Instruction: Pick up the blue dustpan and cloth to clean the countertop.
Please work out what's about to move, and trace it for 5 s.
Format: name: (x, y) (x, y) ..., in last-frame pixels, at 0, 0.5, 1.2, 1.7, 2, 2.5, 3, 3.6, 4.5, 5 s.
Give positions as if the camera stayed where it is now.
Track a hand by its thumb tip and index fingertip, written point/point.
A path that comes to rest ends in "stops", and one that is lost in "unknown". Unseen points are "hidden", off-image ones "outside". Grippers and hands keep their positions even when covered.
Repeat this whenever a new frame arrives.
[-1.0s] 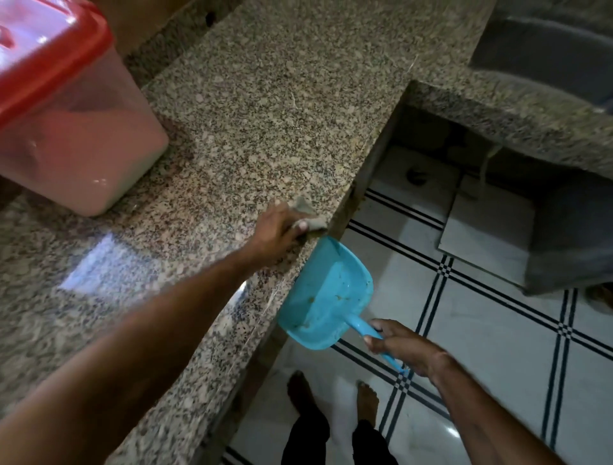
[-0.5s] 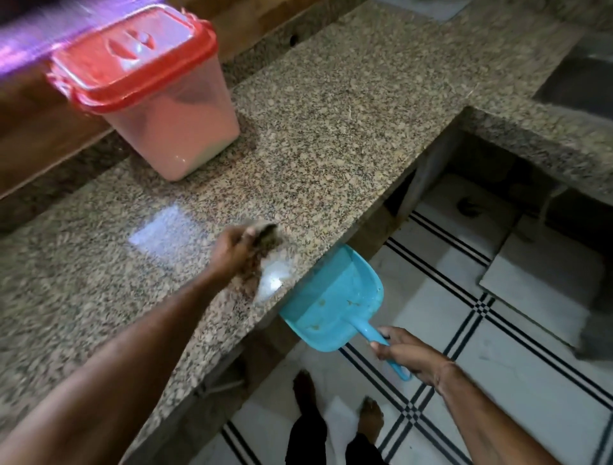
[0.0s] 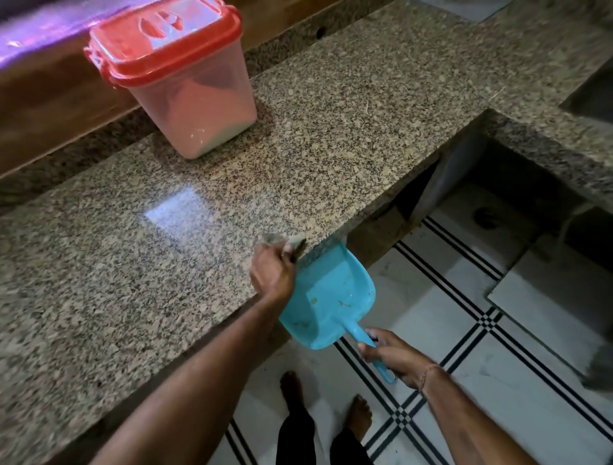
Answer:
blue plastic dustpan: (329, 299) (324, 299) (326, 308) (315, 304) (321, 306) (318, 326) (264, 386) outside outside outside
grey and yellow cleaning cloth: (290, 247) (296, 235) (320, 268) (285, 245) (315, 237) (327, 307) (250, 350) outside outside outside
left hand: (288, 246)/(287, 245) (290, 225)/(294, 229) (319, 262)/(315, 263) (277, 239)/(278, 243) (310, 224)/(309, 228) (324, 288)/(315, 299) (240, 340)/(240, 335) outside outside outside
right hand: (355, 345)/(353, 343) (355, 337)/(351, 335) (346, 346)/(347, 347) (348, 344)/(343, 342) (352, 348)/(351, 348) (349, 364)/(346, 361) (309, 412)/(308, 411) outside outside outside

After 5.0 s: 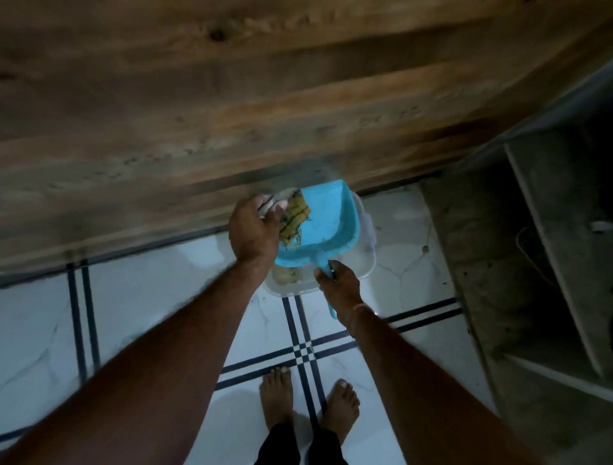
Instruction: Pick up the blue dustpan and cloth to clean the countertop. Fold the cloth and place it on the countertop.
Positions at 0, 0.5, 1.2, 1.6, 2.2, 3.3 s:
blue plastic dustpan: (319, 230) (326, 240) (326, 240) (326, 240) hidden hidden
grey and yellow cleaning cloth: (292, 215) (298, 227) hidden hidden hidden hidden
left hand: (282, 200)/(270, 199) (288, 211)/(284, 219) unknown
right hand: (315, 271)/(317, 273) (331, 280)/(350, 262) unknown

